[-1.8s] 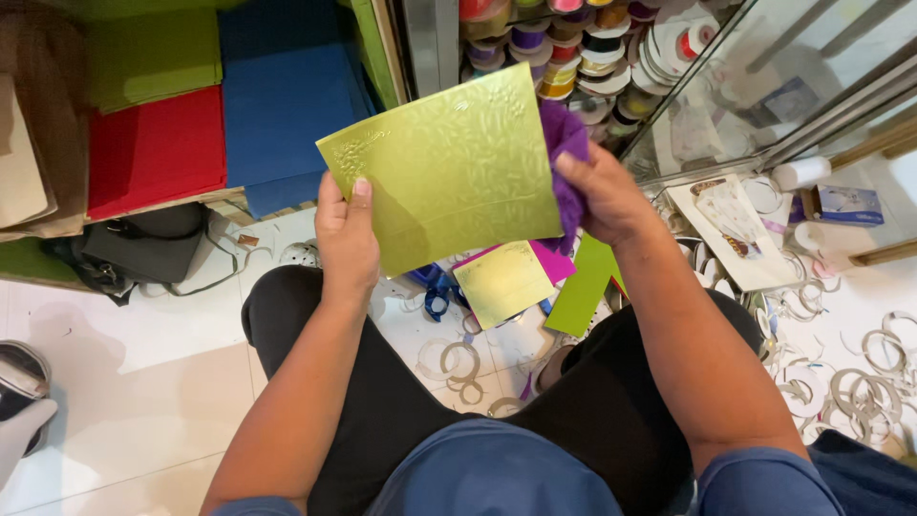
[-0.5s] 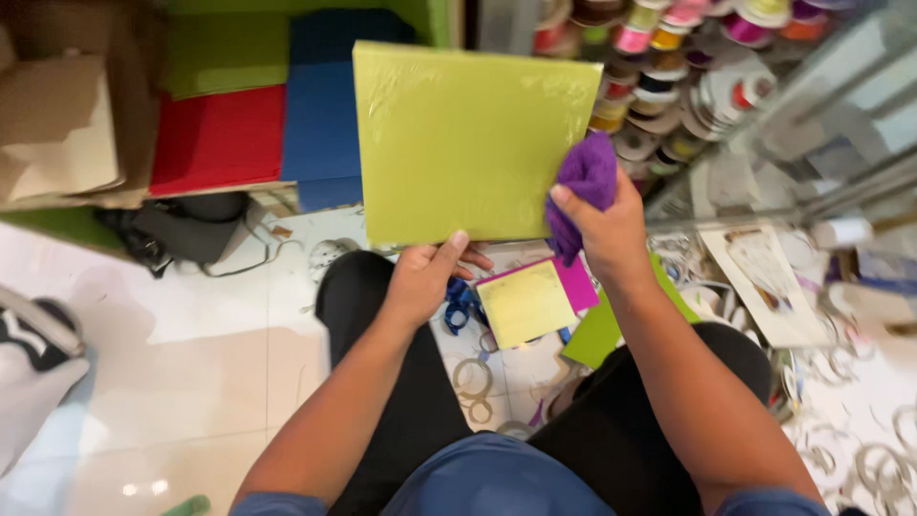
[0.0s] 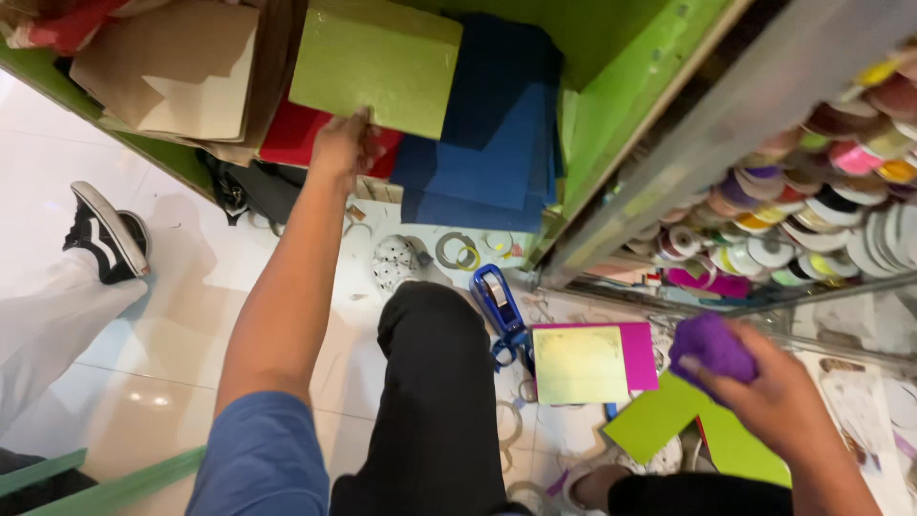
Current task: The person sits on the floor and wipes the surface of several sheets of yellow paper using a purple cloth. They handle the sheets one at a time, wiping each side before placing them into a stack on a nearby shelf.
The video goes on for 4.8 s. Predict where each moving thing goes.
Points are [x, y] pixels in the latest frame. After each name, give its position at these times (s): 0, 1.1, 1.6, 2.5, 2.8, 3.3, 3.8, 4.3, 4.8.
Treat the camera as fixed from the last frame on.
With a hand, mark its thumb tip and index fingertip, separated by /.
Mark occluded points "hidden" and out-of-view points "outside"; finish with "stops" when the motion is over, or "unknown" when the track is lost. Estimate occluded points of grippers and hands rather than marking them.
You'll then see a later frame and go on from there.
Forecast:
embossed yellow paper sheet: [375, 64] [428, 26] hidden hidden hidden hidden hidden hidden hidden
purple cloth: [711, 353] [724, 395] [757, 430] [780, 453] [772, 445] [763, 423] [760, 425] [765, 424] [765, 412]
left hand: [365, 107]/[372, 127] [364, 26]/[375, 59] [560, 357]/[552, 350] [540, 364]/[528, 374] [545, 363]/[537, 373] [549, 367]/[528, 369] [547, 364]/[534, 362] [546, 361]/[536, 361] [554, 356]/[558, 342]
right hand: [684, 369]/[703, 333] [727, 423]/[716, 360] [766, 466]/[751, 392] [785, 490]/[765, 412] [781, 482]/[765, 406] [773, 455]/[747, 395] [768, 456]/[742, 391] [774, 452]/[750, 392] [780, 439]/[747, 379]

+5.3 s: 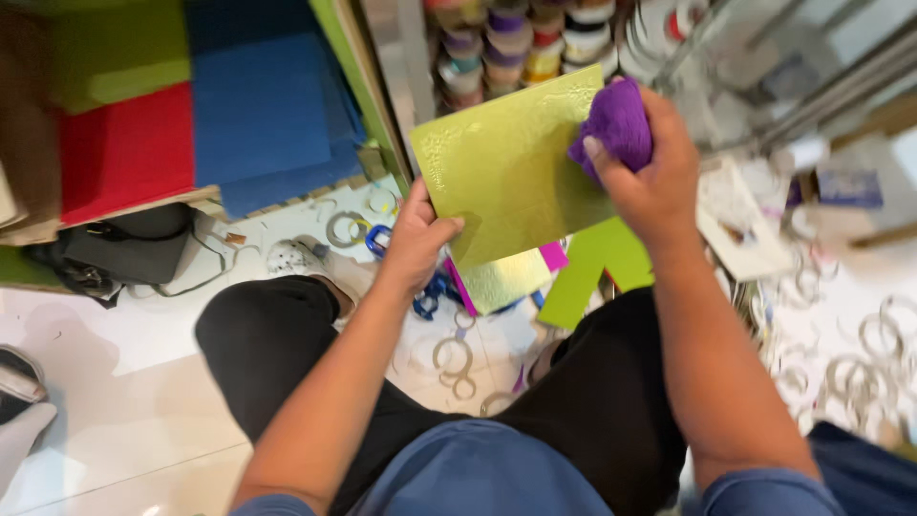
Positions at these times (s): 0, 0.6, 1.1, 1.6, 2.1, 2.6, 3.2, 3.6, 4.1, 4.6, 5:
embossed yellow paper sheet: [516, 165] [491, 153] [507, 170] [494, 192] [528, 243] [520, 227] [448, 203] [470, 203] [466, 188] [396, 139] [386, 150]
purple cloth: [615, 129] [505, 129] [430, 205] [607, 118] [467, 186] [465, 183] [477, 178] [454, 198] [514, 148] [544, 161] [573, 153]
left hand: [462, 221]/[451, 170] [477, 232]/[488, 202] [464, 229]/[476, 217] [461, 256]/[402, 262] [485, 238]/[496, 220] [478, 227]/[486, 204] [440, 211]/[419, 211] [401, 164]/[467, 169] [421, 173]/[451, 157] [277, 141]/[295, 86] [288, 135]/[287, 123]
right hand: [593, 145]/[626, 91] [480, 159]/[501, 87] [423, 255]/[392, 197] [591, 104]/[598, 107] [446, 228]/[434, 166] [442, 236]/[431, 171] [459, 198]/[454, 159] [448, 221]/[437, 163] [499, 150]/[530, 81] [523, 152]/[528, 141] [615, 111]/[574, 112]

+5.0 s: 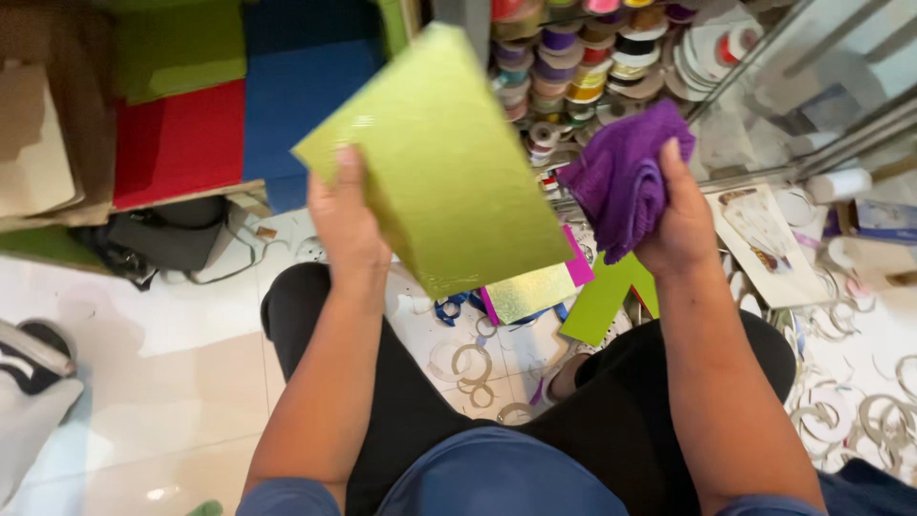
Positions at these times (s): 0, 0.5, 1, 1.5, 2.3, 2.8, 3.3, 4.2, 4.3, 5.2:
embossed yellow paper sheet: [437, 165] [511, 228] [485, 201] [545, 165] [554, 209] [563, 239] [518, 222] [515, 251] [509, 214] [535, 183]
purple cloth: [623, 179] [620, 192] [587, 208] [655, 190] [492, 244] [525, 202] [607, 160] [620, 157] [675, 146] [481, 244]
left hand: [344, 145]/[343, 133] [442, 175]/[447, 167] [423, 165]/[428, 150] [468, 246]/[534, 234] [505, 267]/[513, 243] [509, 272]/[523, 257] [472, 271]/[481, 247] [461, 217]/[464, 211] [437, 201]/[439, 187] [450, 202]/[495, 195]
right hand: [672, 140]/[627, 138] [621, 179]/[610, 157] [554, 213]/[574, 185] [624, 185]/[639, 161] [493, 296]/[460, 250] [523, 232]/[508, 184] [587, 177]/[633, 108] [591, 175]/[625, 140] [642, 149]/[670, 126] [466, 292]/[457, 228]

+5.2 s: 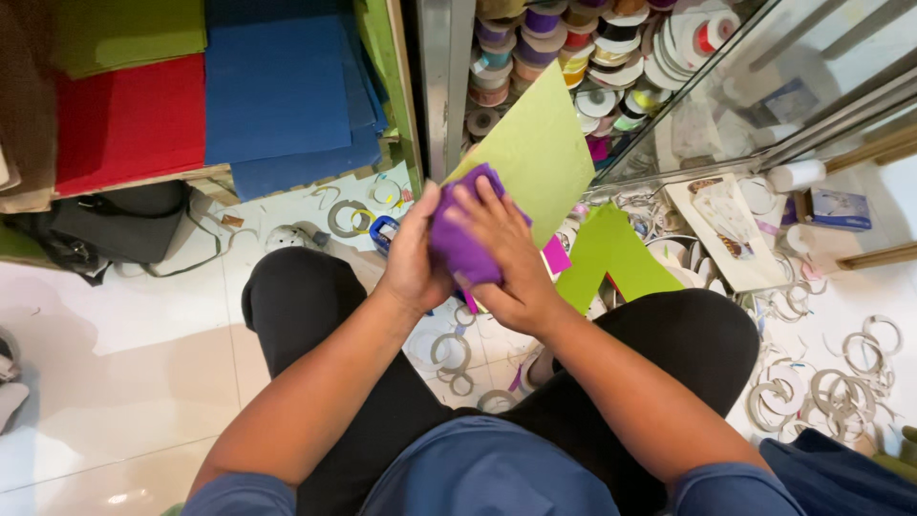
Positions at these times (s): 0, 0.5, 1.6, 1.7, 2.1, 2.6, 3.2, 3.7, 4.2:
embossed yellow paper sheet: [523, 165] [530, 191] [510, 279] [514, 261] [453, 174] [491, 229] [442, 178] [347, 153] [428, 189]
purple cloth: [470, 226] [500, 182] [513, 194] [538, 179] [663, 136] [522, 163] [535, 173] [446, 294] [534, 299]
left hand: [437, 184]/[482, 177] [473, 201]/[503, 184] [496, 238]/[509, 241] [483, 222]/[502, 216] [395, 176]/[384, 145] [442, 190]/[481, 176] [346, 148]/[409, 120] [269, 200]/[286, 164] [417, 274]/[447, 264]
right hand: [454, 276]/[445, 210] [484, 222]/[491, 152] [490, 235]/[501, 164] [512, 214]/[531, 149] [638, 138]/[665, 113] [501, 189]/[534, 115] [530, 183]/[545, 145] [453, 281]/[446, 260] [531, 228]/[512, 203]

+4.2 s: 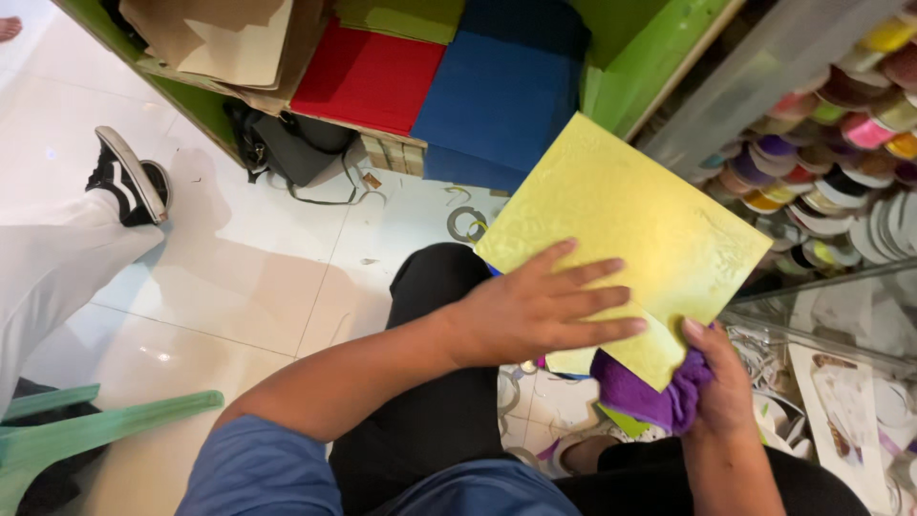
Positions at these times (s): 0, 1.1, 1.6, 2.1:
embossed yellow paper sheet: [623, 247] outside stops
purple cloth: [652, 390] hidden hidden [621, 361]
left hand: [589, 318]/[636, 326] [409, 26]/[429, 13] [418, 39]/[422, 19] [434, 36]/[422, 3]

